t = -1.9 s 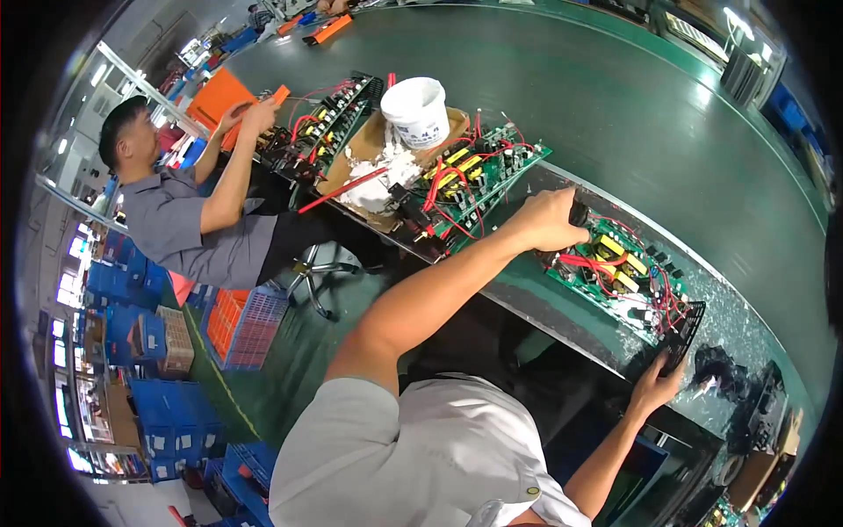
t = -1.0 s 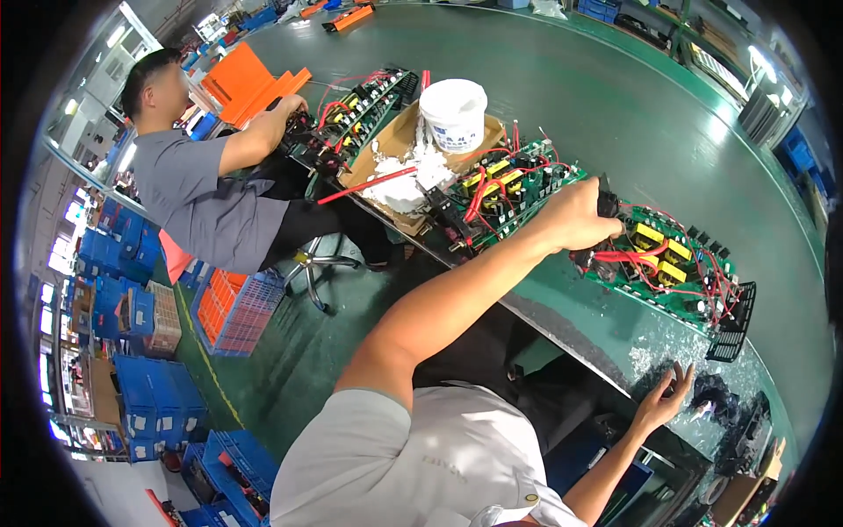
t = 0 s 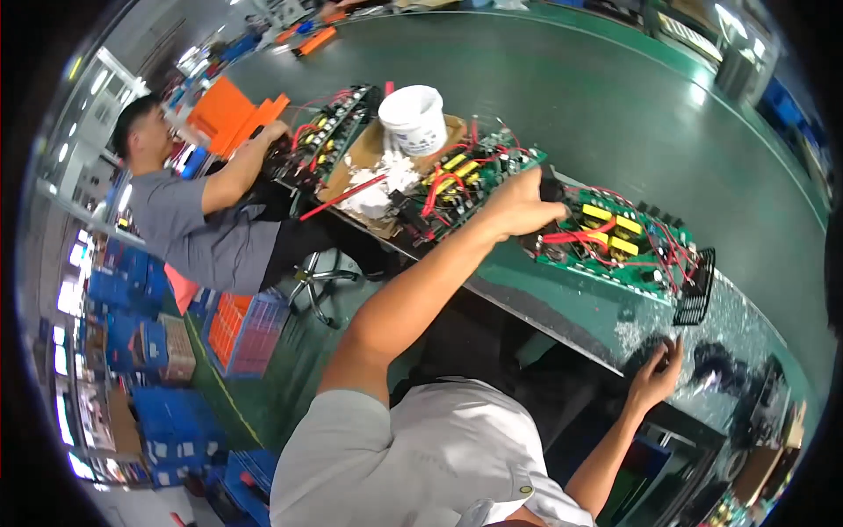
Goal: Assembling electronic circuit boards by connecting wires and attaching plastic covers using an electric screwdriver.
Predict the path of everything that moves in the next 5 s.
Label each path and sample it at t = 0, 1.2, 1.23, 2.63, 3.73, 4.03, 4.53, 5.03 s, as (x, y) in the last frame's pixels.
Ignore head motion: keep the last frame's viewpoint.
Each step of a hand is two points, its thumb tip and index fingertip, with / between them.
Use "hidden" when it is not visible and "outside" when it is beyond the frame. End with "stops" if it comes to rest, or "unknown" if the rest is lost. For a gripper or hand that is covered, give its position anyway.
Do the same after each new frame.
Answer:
green circuit board with red wires: (619, 241) (318, 104) (318, 107) (308, 127) (294, 122) (321, 121) stops
left hand: (557, 213)/(553, 191) (277, 126)/(274, 128) (278, 132)/(275, 134) (272, 137)/(268, 145) (261, 141)/(261, 143) (284, 137)/(282, 142) (243, 137)/(250, 149) (410, 202)/(382, 187)
right hand: (663, 348)/(680, 336) (658, 345)/(673, 332) (659, 347)/(673, 334) (660, 344)/(671, 332) (661, 340)/(670, 329) (668, 355)/(679, 348) (659, 343)/(668, 332) (581, 276)/(589, 260)

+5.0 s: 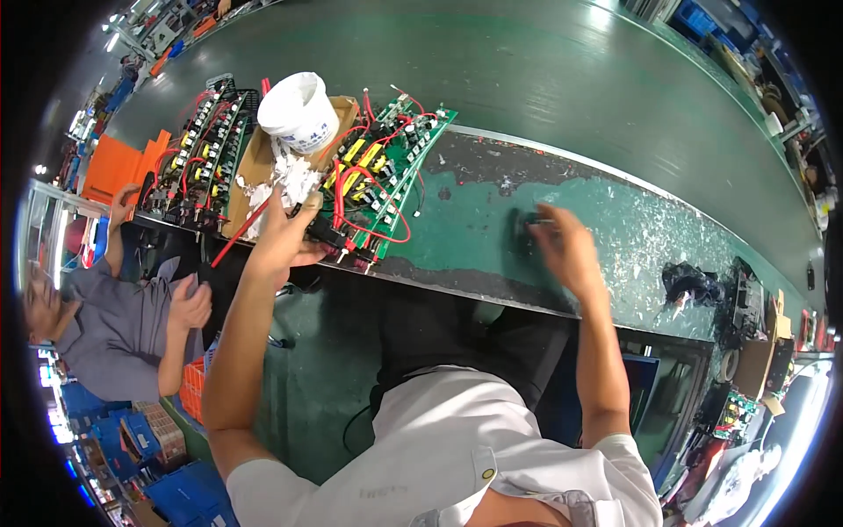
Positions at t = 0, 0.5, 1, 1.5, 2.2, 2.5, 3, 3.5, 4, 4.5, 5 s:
green circuit board with red wires: (373, 174) (376, 173) (357, 164) (527, 204) (537, 244) stops
black slotted plastic cover: hidden hidden (741, 306) (741, 306) (741, 306) (741, 306) (741, 306) (741, 306) (741, 299) (675, 215) (603, 26)
left hand: (321, 198)/(287, 187) (320, 198)/(303, 178) (284, 166)/(279, 146) (425, 184)/(442, 111) (478, 379)/(495, 358) (471, 380)/(482, 363) outside (488, 110)/(511, 113) (491, 394)/(511, 374) (668, 261)/(665, 198) (589, 34)/(586, 35)
right hand: (536, 230)/(539, 209) (507, 239)/(507, 224) (487, 235)/(494, 230) (583, 289)/(573, 276) (634, 304)/(626, 292) (618, 281)/(615, 271) (461, 298)/(429, 280) (691, 296)/(699, 277) (752, 275)/(752, 270) (711, 241)/(707, 232) (502, 318)/(453, 287)

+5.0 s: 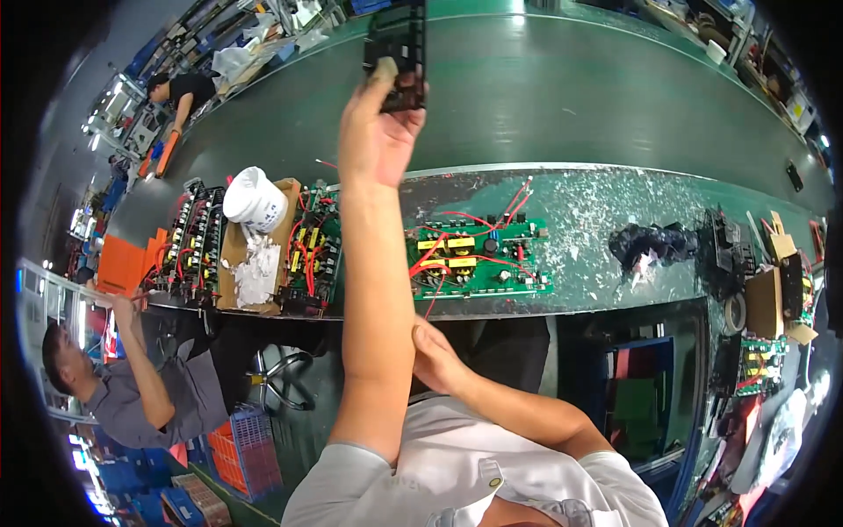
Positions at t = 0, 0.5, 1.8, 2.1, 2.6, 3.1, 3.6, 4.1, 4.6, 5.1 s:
black slotted plastic cover: (396, 50) (347, 46) (558, 247) (552, 243) (552, 242) (559, 242) (556, 244) (456, 113) (402, 62) (399, 64)
left hand: (380, 66)/(392, 65) (328, 61)/(336, 53) (530, 328)/(538, 309) (532, 320)/(531, 301) (532, 307)/(534, 291) (526, 366)/(546, 340) (466, 350)/(486, 345) (416, 74)/(424, 69) (361, 52)/(376, 45) (361, 52)/(373, 49)
right hand: (421, 328)/(384, 313) (388, 362)/(344, 395) (592, 250)/(555, 232) (568, 245)/(546, 230) (566, 244)/(545, 229) (578, 242)/(550, 226) (577, 246)/(546, 225) (465, 254)/(454, 217) (428, 280)/(397, 257) (424, 283)/(396, 269)

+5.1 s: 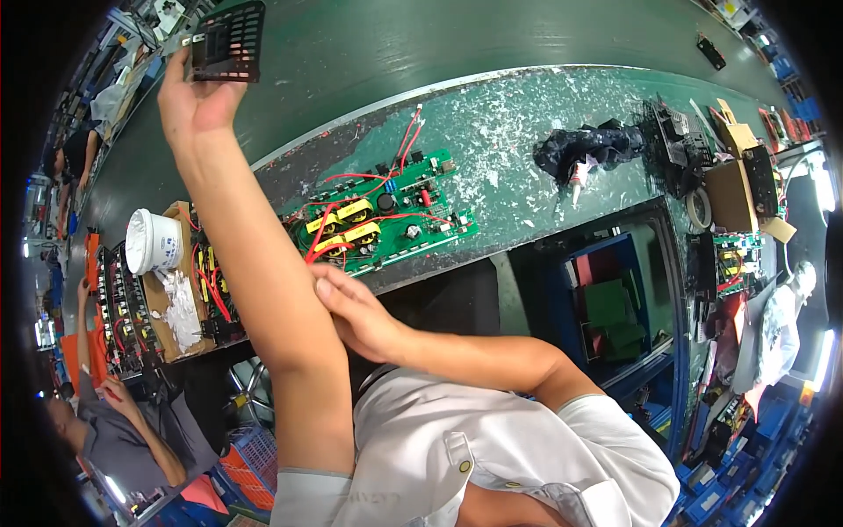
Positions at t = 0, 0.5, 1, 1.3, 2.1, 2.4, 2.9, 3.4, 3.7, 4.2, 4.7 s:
black slotted plastic cover: (227, 43) (288, 69) (476, 134) (474, 148) (477, 144) (475, 143) (466, 139) (464, 143) (458, 148) (462, 143) (463, 142)
left hand: (184, 52)/(198, 41) (229, 32)/(239, 18) (395, 171)/(392, 124) (363, 152)/(366, 118) (431, 147)/(429, 127) (442, 154)/(444, 142) (431, 147)/(436, 134) (435, 149)/(436, 141) (437, 148)/(434, 143) (338, 196)/(342, 177) (436, 164)/(441, 151)
right hand: (321, 281)/(291, 272) (382, 246)/(366, 249) (506, 119)/(472, 118) (496, 136)/(473, 130) (496, 139)/(477, 114) (485, 144)/(475, 116) (456, 149)/(462, 119) (453, 155)/(466, 119) (451, 156)/(462, 120) (452, 155)/(460, 127) (456, 144)/(458, 127)

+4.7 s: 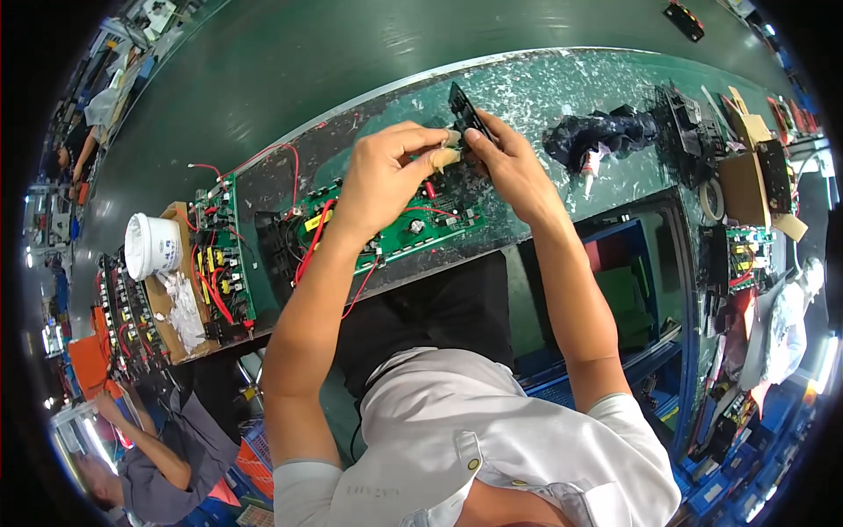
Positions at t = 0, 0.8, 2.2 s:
left hand: (445, 154)/(450, 139) (445, 162)/(446, 157) (432, 360)/(434, 344)
right hand: (465, 132)/(467, 113) (460, 146)/(468, 115) (439, 199)/(440, 193)

